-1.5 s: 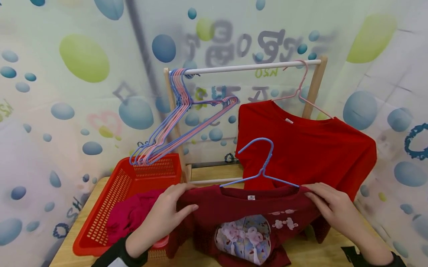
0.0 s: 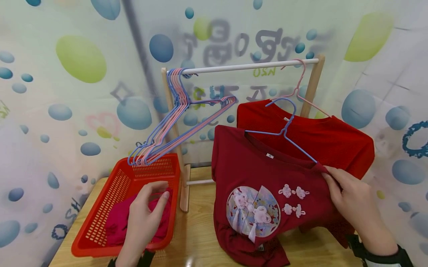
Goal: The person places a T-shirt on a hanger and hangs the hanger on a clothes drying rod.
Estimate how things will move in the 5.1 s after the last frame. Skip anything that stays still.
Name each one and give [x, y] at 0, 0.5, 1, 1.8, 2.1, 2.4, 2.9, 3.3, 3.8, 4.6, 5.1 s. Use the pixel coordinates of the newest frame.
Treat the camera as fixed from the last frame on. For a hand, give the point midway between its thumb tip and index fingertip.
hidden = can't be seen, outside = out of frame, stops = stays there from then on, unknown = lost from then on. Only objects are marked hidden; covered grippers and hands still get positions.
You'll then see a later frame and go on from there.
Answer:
maroon printed T-shirt: [267, 195] [271, 174] [270, 162] [270, 159] [272, 161] [272, 164] stops
blue wire hanger: [283, 136] [288, 116] [289, 99] [284, 92] [280, 95] [279, 99] stops
left hand: [173, 188] [171, 186] [170, 188] [166, 189] [166, 189] [163, 189] [155, 189] [151, 190] [158, 192] [162, 192] [157, 192]
right hand: [328, 173] [329, 152] [327, 133] [322, 121] [321, 122] [320, 127] [317, 124] [303, 119] [260, 117] [186, 132] [163, 138]

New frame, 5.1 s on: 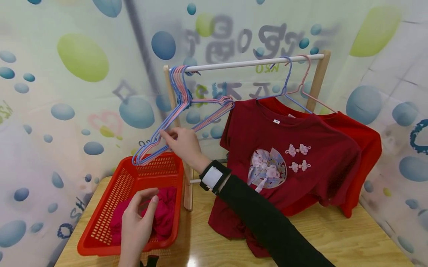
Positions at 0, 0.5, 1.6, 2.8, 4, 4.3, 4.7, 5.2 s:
blue wire hanger: [187, 115] [186, 115] [191, 109] [239, 153] [242, 183] [247, 185] [252, 183] [264, 179]
magenta T-shirt: [164, 214] [164, 214] [164, 214] [164, 214] [164, 214] [164, 214] [164, 214] [153, 214]
left hand: [162, 191] [161, 191] [161, 191] [162, 192] [161, 201] [146, 203] [148, 207] [152, 213]
right hand: [167, 137] [165, 134] [178, 116] [238, 183] [265, 211] [271, 208] [283, 204] [293, 197]

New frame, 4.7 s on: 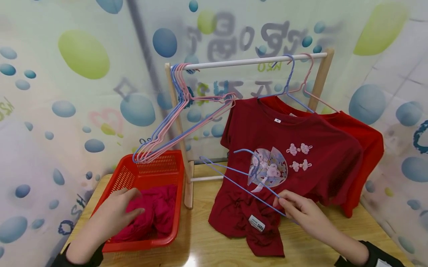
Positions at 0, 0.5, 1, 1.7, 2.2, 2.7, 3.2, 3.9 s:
blue wire hanger: [253, 182] [264, 178] [264, 181] [266, 178] [273, 175] [284, 170] [290, 169] [286, 172]
magenta T-shirt: [152, 213] [153, 212] [154, 211] [148, 209] [161, 193] [192, 169] [230, 176] [233, 208]
left hand: [149, 205] [153, 211] [145, 208] [148, 187] [152, 166] [164, 135] [198, 129] [222, 174]
right hand: [284, 203] [293, 196] [292, 199] [294, 197] [301, 194] [309, 192] [314, 192] [313, 195]

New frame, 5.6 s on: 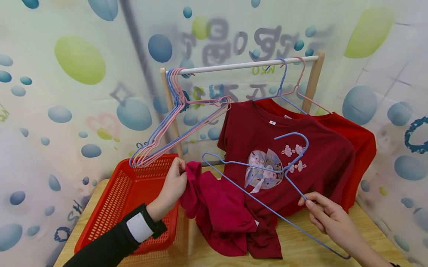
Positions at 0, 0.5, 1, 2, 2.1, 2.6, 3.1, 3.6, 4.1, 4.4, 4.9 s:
blue wire hanger: [282, 179] [283, 179] [285, 179] [288, 179] [288, 179] [283, 179] [282, 179] [285, 179] [297, 180] [311, 179] [312, 181]
magenta T-shirt: [218, 208] [218, 209] [218, 211] [216, 217] [217, 217] [216, 217] [216, 217] [217, 217] [216, 216] [213, 211] [208, 207]
left hand: [192, 171] [191, 176] [195, 178] [201, 213] [197, 224] [186, 247] [196, 250] [201, 234] [195, 188] [195, 169] [195, 160]
right hand: [309, 203] [310, 204] [311, 204] [314, 204] [313, 204] [310, 203] [310, 203] [312, 203] [322, 204] [332, 203] [335, 206]

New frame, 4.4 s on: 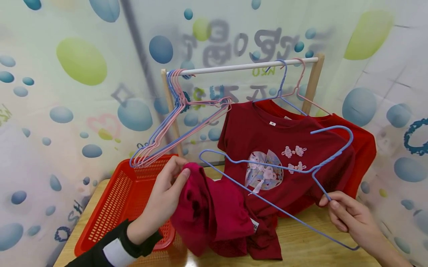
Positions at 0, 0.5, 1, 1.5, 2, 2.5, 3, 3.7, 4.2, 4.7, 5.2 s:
blue wire hanger: [310, 179] [312, 182] [302, 187] [297, 188] [290, 191] [289, 193] [286, 193] [275, 192] [265, 190] [257, 189] [252, 188]
left hand: [195, 169] [195, 160] [195, 160] [202, 166] [208, 174] [213, 183] [217, 190] [220, 193] [222, 192] [223, 191] [225, 190]
right hand: [332, 204] [334, 207] [326, 211] [321, 213] [316, 213] [316, 214] [313, 212] [305, 209] [296, 204] [289, 203] [285, 202]

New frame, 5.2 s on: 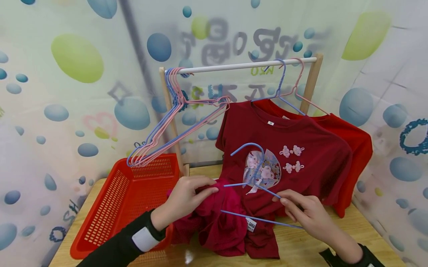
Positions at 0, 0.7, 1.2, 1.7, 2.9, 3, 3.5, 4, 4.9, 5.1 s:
blue wire hanger: [250, 188] [245, 186] [243, 185] [242, 186] [206, 152] [205, 152] [196, 151] [195, 156] [200, 163] [200, 163]
magenta T-shirt: [211, 217] [212, 216] [213, 216] [214, 217] [214, 204] [216, 204] [229, 193] [245, 192] [250, 200] [251, 200]
left hand: [224, 189] [228, 188] [233, 187] [237, 187] [209, 163] [207, 163] [196, 160] [197, 166] [200, 175] [201, 175]
right hand: [283, 201] [277, 201] [275, 202] [274, 198] [256, 201] [264, 194] [285, 166] [305, 153] [312, 161] [314, 161]

